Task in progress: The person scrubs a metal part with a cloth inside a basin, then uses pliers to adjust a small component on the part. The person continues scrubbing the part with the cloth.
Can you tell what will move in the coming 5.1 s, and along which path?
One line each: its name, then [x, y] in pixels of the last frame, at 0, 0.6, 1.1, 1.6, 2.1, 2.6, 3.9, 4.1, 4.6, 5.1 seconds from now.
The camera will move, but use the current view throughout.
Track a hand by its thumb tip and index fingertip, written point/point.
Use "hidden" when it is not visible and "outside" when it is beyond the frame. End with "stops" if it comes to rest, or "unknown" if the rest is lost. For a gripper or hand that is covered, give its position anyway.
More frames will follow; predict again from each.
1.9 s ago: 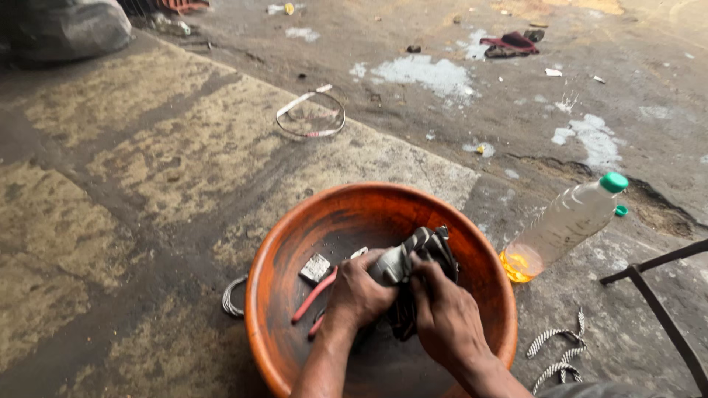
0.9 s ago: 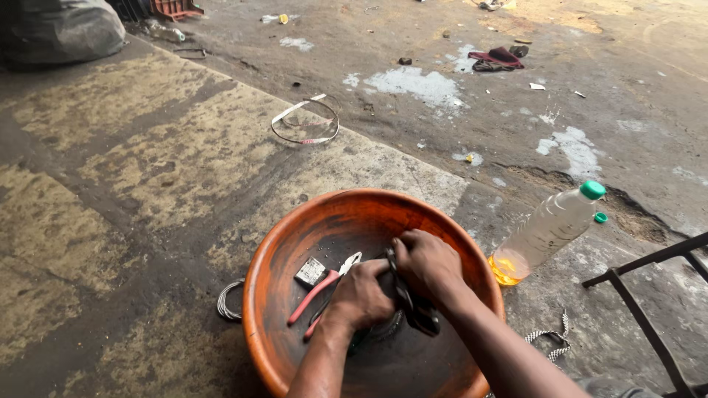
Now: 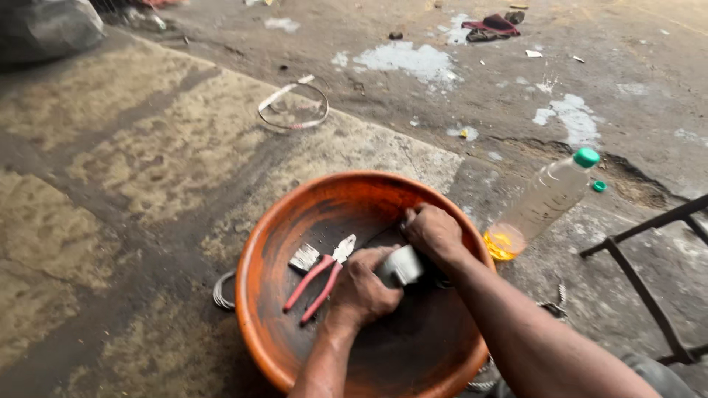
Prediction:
silver metal housing: [400, 268] [401, 265] [390, 261] [415, 268] [398, 272] [406, 266] stops
dark striped cloth: [414, 230] [448, 288] [412, 251] [432, 349] [423, 273] outside [415, 322] stops
left hand: [399, 276]/[397, 249] [400, 275]/[393, 248] [394, 270]/[390, 248] [409, 282]/[406, 249] [412, 285]/[404, 253] [395, 285]/[387, 248] [412, 280]/[401, 248] [406, 283]/[399, 249] [406, 275]/[398, 250] [412, 277]/[399, 250]
right hand: [407, 205]/[414, 214] [455, 245]/[447, 250] [394, 208]/[406, 205] [442, 291]/[440, 299] [415, 220]/[425, 219] [417, 336]/[421, 324] [429, 278]/[418, 259] [433, 283]/[420, 265] [424, 287]/[420, 264] [421, 286]/[417, 266]

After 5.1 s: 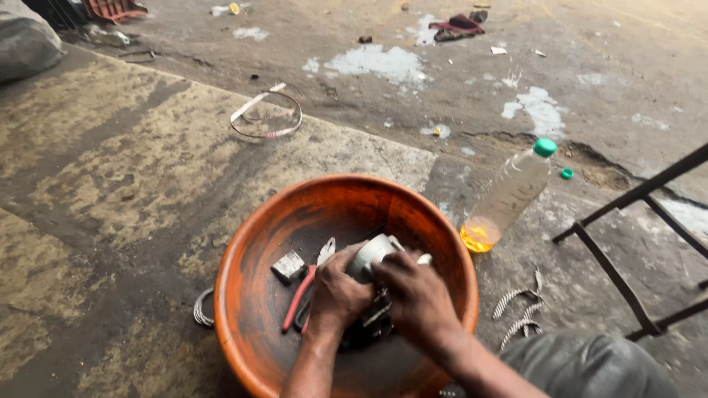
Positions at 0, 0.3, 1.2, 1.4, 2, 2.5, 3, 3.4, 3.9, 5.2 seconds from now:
silver metal housing: [373, 258] [372, 257] [374, 255] [372, 254] [366, 253] [372, 263] [364, 257] [353, 262] [354, 258] [354, 256]
small dark abrasive pad: hidden hidden hidden hidden hidden [398, 246] [440, 231] [378, 265] [382, 253] hidden
left hand: [381, 269]/[367, 244] [383, 272]/[368, 242] [381, 261]/[368, 239] [377, 261]/[363, 242] [373, 268]/[358, 241] [375, 281]/[362, 256] [356, 281]/[344, 246] [367, 281]/[332, 231] [359, 268]/[350, 245] [364, 271]/[351, 248]
right hand: [391, 278]/[384, 258] [385, 276]/[374, 262] [389, 275]/[377, 257] [390, 279]/[382, 253] [393, 273]/[377, 249] [402, 248]/[396, 241] [441, 227]/[425, 230] [389, 253]/[377, 257] [384, 262]/[375, 251] [383, 272]/[370, 255]

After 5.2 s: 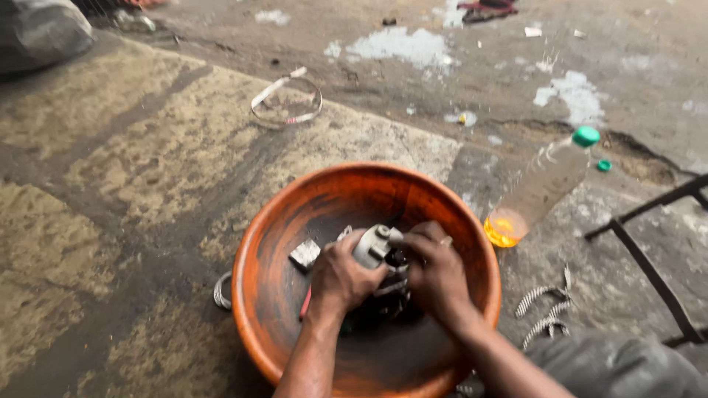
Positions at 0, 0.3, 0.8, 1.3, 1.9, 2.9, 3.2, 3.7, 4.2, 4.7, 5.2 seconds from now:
silver metal housing: [376, 247] [378, 250] [378, 250] [377, 247] [377, 248] [379, 262] [379, 261] [378, 261] [382, 257] [383, 251] [378, 266]
small dark abrasive pad: hidden hidden hidden hidden hidden [401, 246] [404, 247] [402, 243] [413, 254] [412, 255] [410, 273]
left hand: [386, 262]/[373, 238] [386, 263]/[378, 238] [389, 265]/[375, 235] [386, 262]/[372, 234] [388, 262]/[377, 235] [393, 269]/[394, 241] [396, 271]/[392, 244] [393, 270]/[390, 251] [389, 271]/[389, 236] [393, 259]/[387, 228] [386, 282]/[378, 247]
right hand: [406, 265]/[393, 247] [411, 252]/[397, 241] [415, 251]/[398, 238] [411, 244]/[405, 238] [406, 246]/[398, 237] [393, 251]/[403, 246] [393, 249]/[402, 243] [392, 249]/[401, 243] [396, 255]/[405, 250] [391, 246]/[403, 242] [398, 258]/[409, 258]

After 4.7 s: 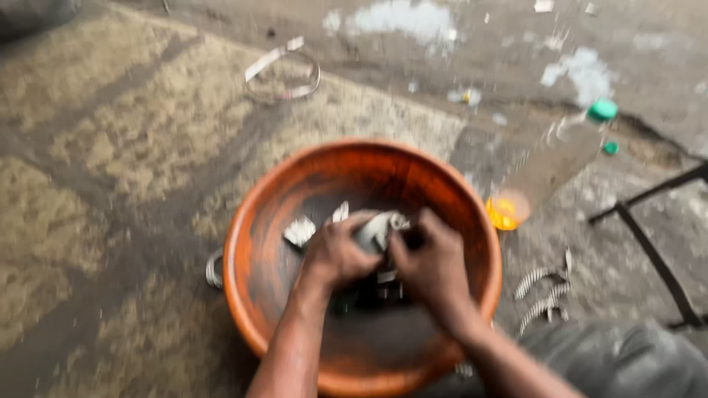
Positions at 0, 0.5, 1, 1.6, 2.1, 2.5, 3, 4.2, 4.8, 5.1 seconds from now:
silver metal housing: [379, 233] [374, 249] [378, 234] [394, 238] [403, 237] [398, 235] [404, 238] [408, 239] [399, 237] [399, 239]
small dark abrasive pad: [410, 238] [408, 257] [438, 228] [425, 231] [427, 245] [427, 219] [431, 213] [430, 252] [426, 214] [427, 214]
left hand: [390, 242]/[384, 209] [383, 266]/[375, 229] [383, 257]/[368, 220] [411, 248]/[409, 214] [413, 251]/[409, 212] [424, 249]/[412, 218] [419, 248]/[410, 217] [418, 241]/[410, 214] [412, 248]/[407, 225] [416, 258]/[408, 227]
right hand: [389, 228]/[401, 224] [395, 241]/[407, 241] [420, 221]/[428, 218] [411, 226]/[415, 220] [408, 240]/[415, 233] [413, 217]/[424, 214] [420, 213]/[428, 207] [418, 226]/[424, 219] [414, 219]/[420, 215] [414, 220]/[425, 219]

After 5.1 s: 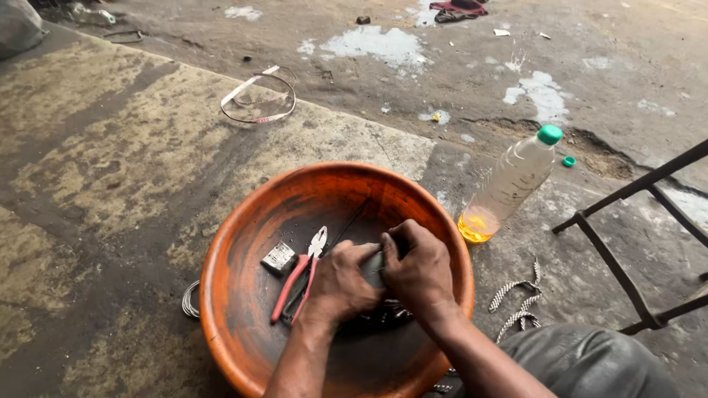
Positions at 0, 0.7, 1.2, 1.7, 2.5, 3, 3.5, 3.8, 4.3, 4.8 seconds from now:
silver metal housing: [374, 268] [369, 254] [373, 258] [369, 264] [367, 268] [373, 264] [371, 253] [371, 248] [353, 245] [357, 253]
dark striped cloth: [384, 314] [384, 314] [384, 314] [384, 314] [384, 314] [384, 314] [384, 314] [384, 314] [374, 310] [361, 281]
small dark abrasive pad: [398, 243] [398, 255] [397, 264] [391, 271] [386, 264] [414, 257] hidden hidden hidden hidden
left hand: [391, 286]/[382, 255] [373, 274]/[361, 238] [384, 277]/[376, 249] [385, 274]/[378, 242] [385, 286]/[377, 244] [377, 284]/[367, 240] [379, 270]/[366, 235] [378, 267]/[360, 234] [357, 264]/[339, 229] [366, 259]/[354, 233]
right hand: [386, 249]/[397, 248] [400, 284]/[401, 275] [384, 249]/[389, 241] [381, 248]/[388, 246] [372, 262]/[373, 255] [400, 257]/[402, 247] [393, 261]/[384, 252] [400, 268]/[388, 261] [396, 288]/[394, 278] [372, 274]/[361, 253]

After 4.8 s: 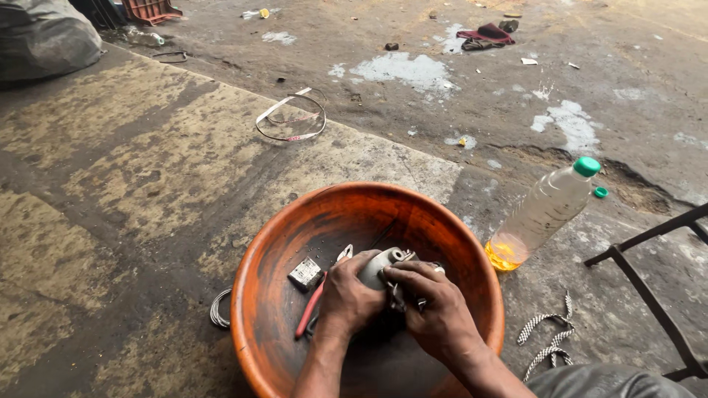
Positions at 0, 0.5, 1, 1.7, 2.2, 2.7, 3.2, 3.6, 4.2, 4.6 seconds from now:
silver metal housing: [383, 269] [390, 274] [378, 281] [379, 271] [388, 280] [385, 269] [387, 278] [388, 272] [391, 280] [388, 286]
dark striped cloth: [399, 298] [420, 307] [395, 304] [433, 316] [410, 313] [403, 296] [410, 289] [414, 281] [402, 326] [395, 352]
left hand: [392, 276]/[380, 249] [393, 293]/[382, 256] [397, 286]/[383, 265] [381, 289]/[373, 259] [389, 285]/[393, 262] [394, 288]/[386, 264] [399, 290]/[387, 261] [389, 291]/[384, 256] [384, 294]/[379, 259] [378, 306]/[382, 271]
right hand: [398, 291]/[388, 269] [439, 271]/[433, 254] [395, 270]/[390, 254] [434, 307]/[412, 291] [405, 255]/[405, 253] [409, 300]/[400, 276] [397, 286]/[415, 229] [385, 330]/[417, 239] outside/[337, 376] [419, 308]/[427, 311]

